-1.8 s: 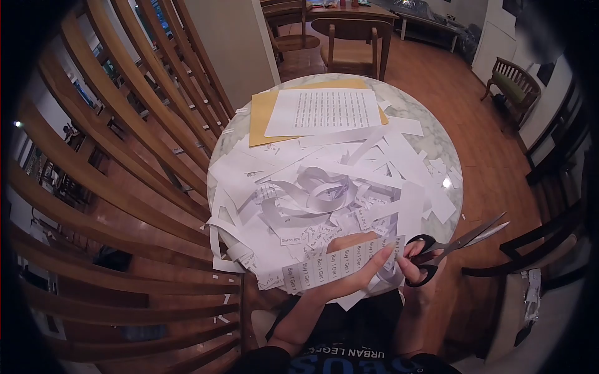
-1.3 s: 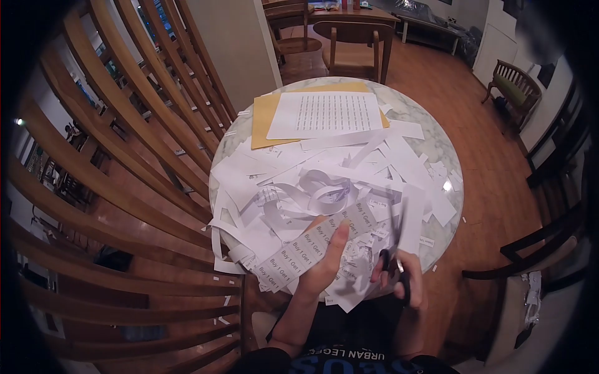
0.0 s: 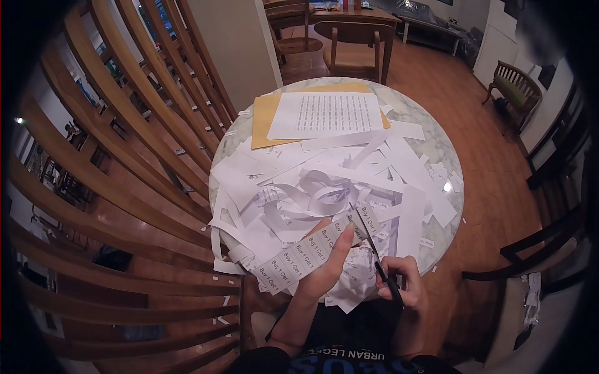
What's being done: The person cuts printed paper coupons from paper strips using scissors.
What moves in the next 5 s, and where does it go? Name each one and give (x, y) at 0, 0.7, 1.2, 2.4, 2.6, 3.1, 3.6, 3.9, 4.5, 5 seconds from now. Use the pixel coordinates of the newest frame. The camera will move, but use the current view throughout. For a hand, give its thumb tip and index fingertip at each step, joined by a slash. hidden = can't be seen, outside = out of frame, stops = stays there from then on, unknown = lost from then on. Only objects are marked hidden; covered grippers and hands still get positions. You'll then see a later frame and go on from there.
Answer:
black-handled scissors: (376, 256) (372, 250) (370, 249) (444, 235) (394, 249) (370, 258) (372, 260) (371, 258) (370, 255) (379, 250)
printed paper coupon strip: (316, 247) (312, 244) (311, 243) (345, 254) (318, 240) (313, 248) (312, 250) (310, 247) stops
left hand: (349, 228)/(351, 227) (346, 220)/(345, 226) (342, 220)/(344, 225) (372, 250)/(370, 251) (333, 229)/(334, 221) (333, 235)/(334, 226) (337, 238)/(337, 228) (334, 231)/(336, 229) (332, 231)/(336, 223) (330, 225)/(336, 221)
right hand: (375, 292)/(387, 282) (370, 284)/(389, 280) (371, 280)/(389, 279) (413, 251)/(412, 245) (393, 281)/(379, 269) (367, 297)/(373, 288) (369, 295)/(376, 288) (367, 294)/(382, 286) (368, 287)/(382, 285) (369, 284)/(381, 280)

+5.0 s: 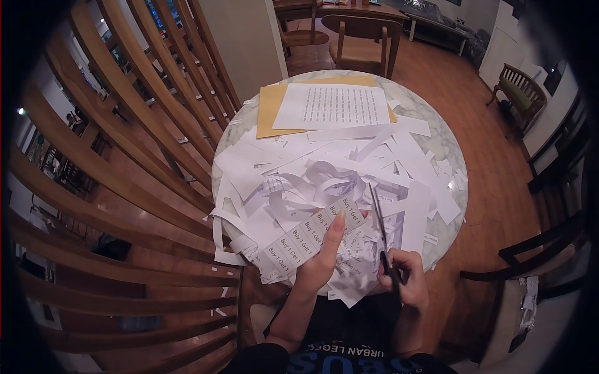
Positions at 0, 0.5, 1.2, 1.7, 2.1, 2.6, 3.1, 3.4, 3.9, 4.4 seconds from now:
black-handled scissors: (385, 243) (381, 247) (461, 247) (392, 245) (383, 248) stops
printed paper coupon strip: (314, 237) (322, 233) (374, 249) (335, 222) (333, 223) (338, 225) stops
left hand: (338, 216)/(343, 212) (342, 220)/(338, 204) (383, 249)/(380, 245) (342, 221)/(342, 209) (342, 220)/(346, 211) (349, 223)/(349, 210) stops
right hand: (374, 278)/(386, 274) (377, 282)/(384, 276) (413, 254)/(428, 245) (388, 282)/(385, 271) (377, 284)/(384, 276) (377, 283)/(387, 275) (383, 284)/(391, 276) unknown

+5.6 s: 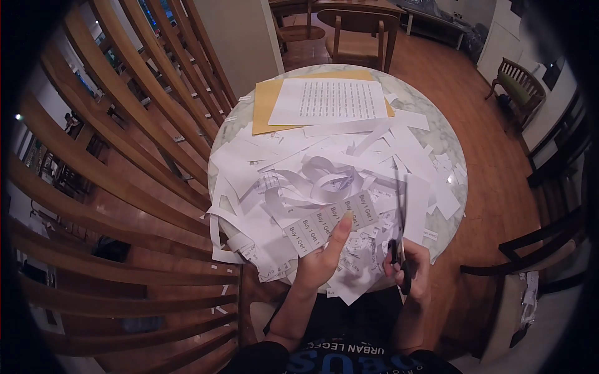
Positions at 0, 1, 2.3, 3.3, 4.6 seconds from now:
black-handled scissors: (400, 234) (377, 249) (378, 251) (379, 250) (383, 244)
right hand: (384, 274)/(390, 263) (374, 292)/(380, 276) (377, 290)/(384, 276) (379, 291)/(387, 277) (374, 270)/(386, 268)

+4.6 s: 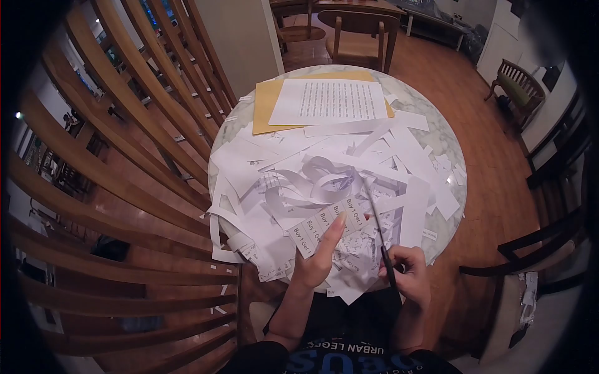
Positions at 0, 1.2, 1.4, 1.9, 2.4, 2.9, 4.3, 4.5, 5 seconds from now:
printed paper coupon strip: (328, 225) (331, 208) (331, 211) (349, 221) (349, 223) (351, 224) (344, 220) (344, 219) (335, 203)
left hand: (341, 219)/(345, 210) (329, 214)/(339, 205) (328, 217)/(339, 204) (347, 226)/(357, 217) (347, 229)/(357, 222) (349, 231)/(358, 224) (343, 226)/(354, 216) (339, 224)/(348, 214) (325, 214)/(330, 210)
right hand: (374, 269)/(386, 268) (381, 285)/(386, 269) (382, 285)/(387, 271) (382, 288)/(387, 274) (383, 289)/(389, 275) (385, 289)/(388, 274) (373, 278)/(390, 272) (376, 273)/(392, 271) (373, 271)/(386, 267)

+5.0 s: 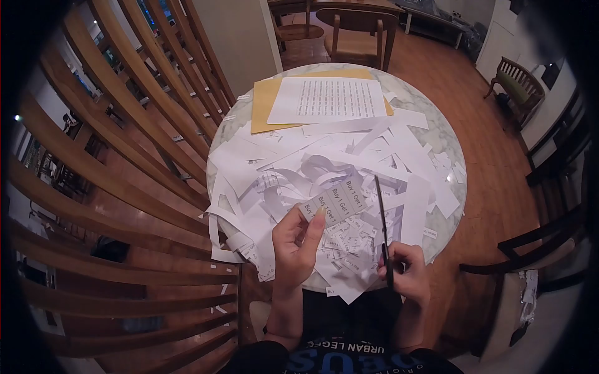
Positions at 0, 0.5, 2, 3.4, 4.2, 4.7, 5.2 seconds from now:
black-handled scissors: (385, 237) (384, 248) (385, 247) (392, 238) (378, 248) (375, 245) (373, 243)
printed paper coupon strip: (334, 202) (347, 213) (356, 216) (344, 204) (352, 209) (352, 209) (347, 208)
left hand: (324, 213)/(329, 209) (336, 221)/(343, 215) (346, 224)/(350, 222) (338, 207)/(346, 200) (347, 213)/(352, 210) stops
right hand: (373, 270)/(386, 266) (380, 289)/(386, 272) (382, 288)/(388, 272) (381, 271)/(390, 265) (375, 285)/(392, 273) (372, 281)/(391, 272) (370, 276)/(388, 272)

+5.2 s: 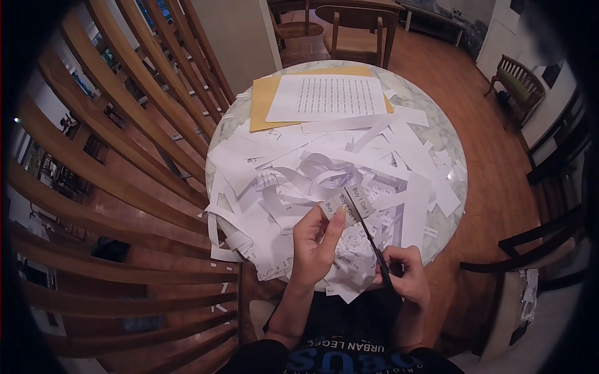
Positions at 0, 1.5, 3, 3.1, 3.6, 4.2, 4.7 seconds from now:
black-handled scissors: (373, 242) (375, 238) (369, 255) (369, 255) (370, 253) stops
printed paper coupon strip: (346, 208) (345, 206) (355, 223) (356, 223) (355, 221) (350, 220) hidden
left hand: (342, 210)/(348, 207) (337, 215)/(344, 231) (352, 235)/(351, 245) (352, 235)/(350, 245) (353, 234)/(352, 244) (346, 231)/(351, 245) unknown
right hand: (369, 276)/(387, 271) (372, 265)/(395, 266) (368, 299)/(380, 279) (368, 298)/(380, 279) (368, 296)/(380, 278) (362, 290)/(379, 278) (363, 287)/(377, 278)

